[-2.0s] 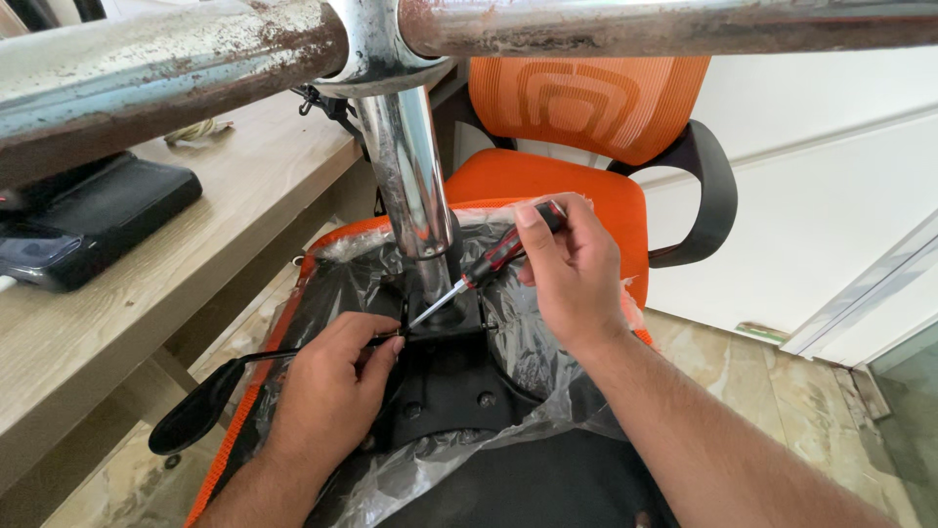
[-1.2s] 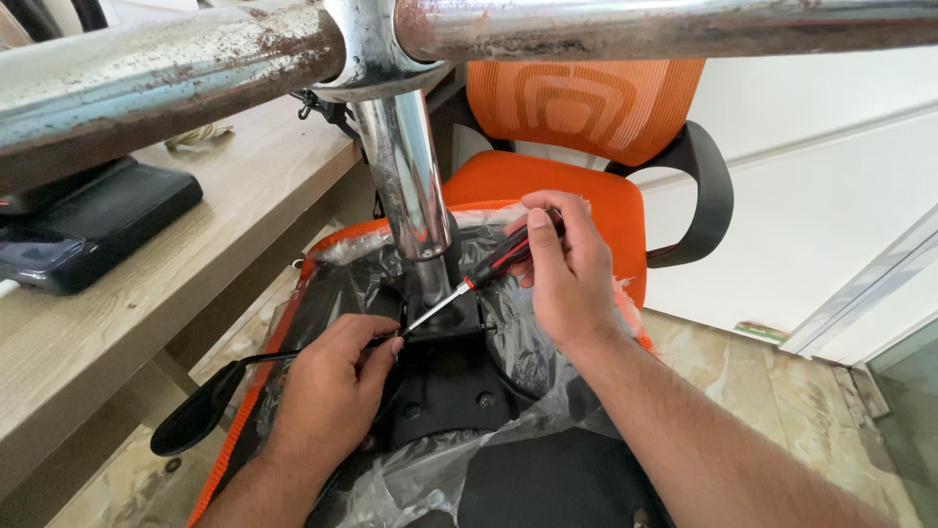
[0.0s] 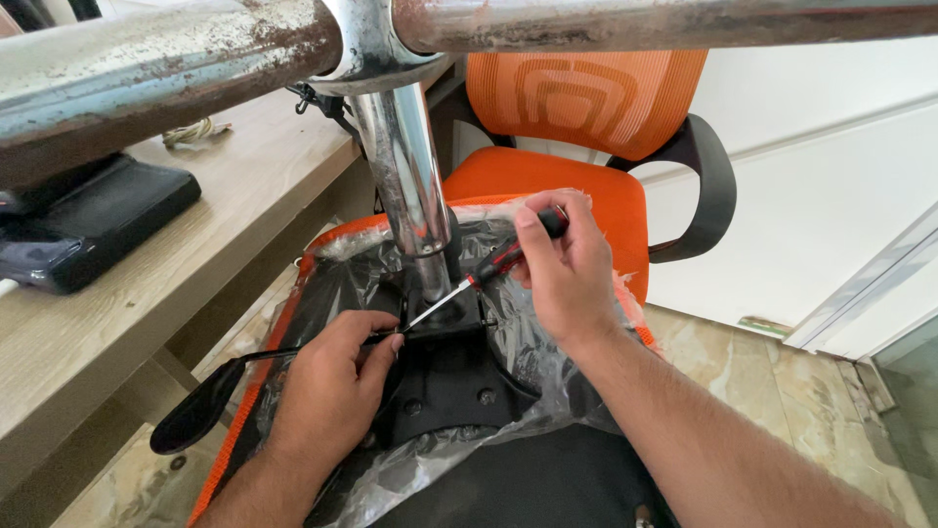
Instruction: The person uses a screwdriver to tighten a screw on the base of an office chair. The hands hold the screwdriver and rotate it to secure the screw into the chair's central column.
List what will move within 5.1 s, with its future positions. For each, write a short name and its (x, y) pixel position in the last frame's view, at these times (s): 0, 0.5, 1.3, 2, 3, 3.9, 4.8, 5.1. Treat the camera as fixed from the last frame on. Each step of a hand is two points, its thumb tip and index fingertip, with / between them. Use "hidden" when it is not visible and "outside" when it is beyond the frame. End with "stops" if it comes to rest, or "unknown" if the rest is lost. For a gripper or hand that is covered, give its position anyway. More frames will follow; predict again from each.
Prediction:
black and red screwdriver: (490, 268) (484, 264) (483, 264) (482, 262) (483, 263) (472, 276) (550, 244) (551, 242)
left hand: (399, 343)/(391, 323) (400, 339)/(391, 321) (402, 343)/(394, 318) (395, 335)/(392, 318) (397, 340)/(395, 319) (399, 339)/(395, 320) (372, 360)/(371, 349) (339, 337)/(334, 320)
right hand: (523, 214)/(526, 217) (504, 233)/(524, 197) (496, 229)/(521, 206) (497, 229)/(523, 212) (498, 231)/(521, 198) (495, 236)/(502, 212) (602, 187)/(596, 194) (612, 194)/(605, 204)

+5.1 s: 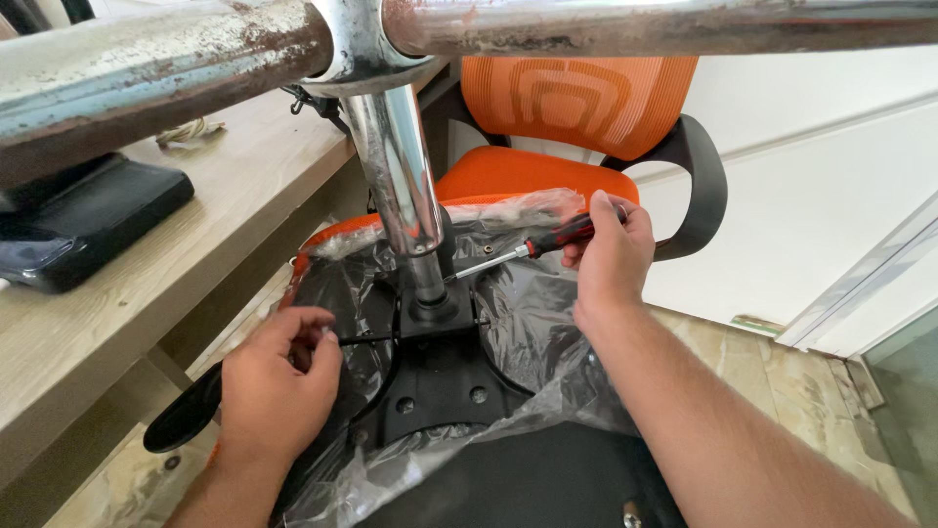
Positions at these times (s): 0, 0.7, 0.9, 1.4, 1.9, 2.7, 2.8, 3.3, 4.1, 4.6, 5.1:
black and red screwdriver: (544, 242) (559, 240) (581, 240) (564, 257) (564, 261) (564, 266) (566, 264) (565, 267) (562, 256) stops
left hand: (331, 338)/(327, 322) (372, 336)/(354, 339) (367, 337)/(346, 346) (356, 315)/(350, 316) (344, 311)/(341, 302) (359, 293)/(359, 276) (370, 298)/(372, 283) (380, 318)/(381, 307) (374, 323)/(376, 314) stops
right hand: (604, 194)/(597, 204) (628, 197)/(620, 207) (645, 177)/(647, 187) (607, 215)/(613, 228) (611, 217)/(614, 226) (609, 227)/(607, 232) (612, 227)/(608, 230) (612, 230)/(603, 241) (600, 205)/(603, 227) (582, 211)/(573, 233) (580, 212)/(573, 227)

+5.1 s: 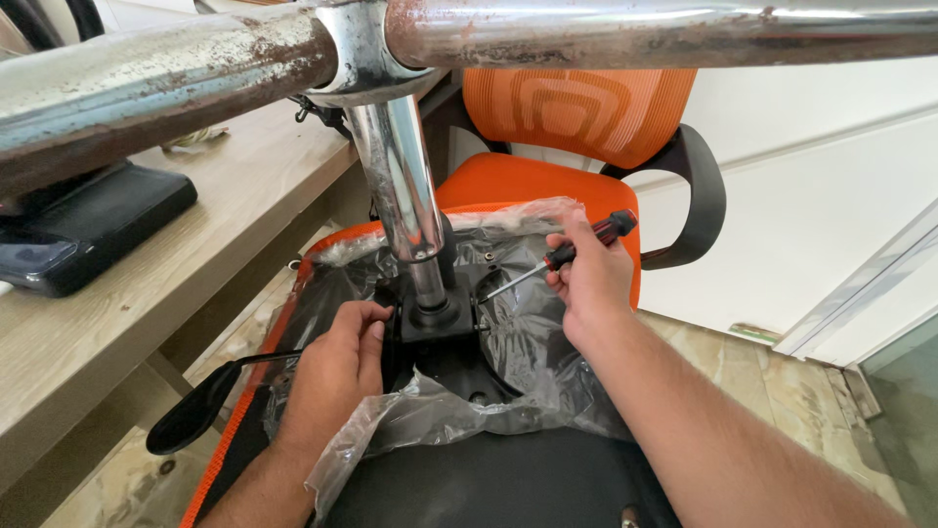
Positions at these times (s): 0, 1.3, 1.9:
right hand: (578, 219)/(572, 233) (551, 231)/(542, 239) (535, 236)/(533, 244)

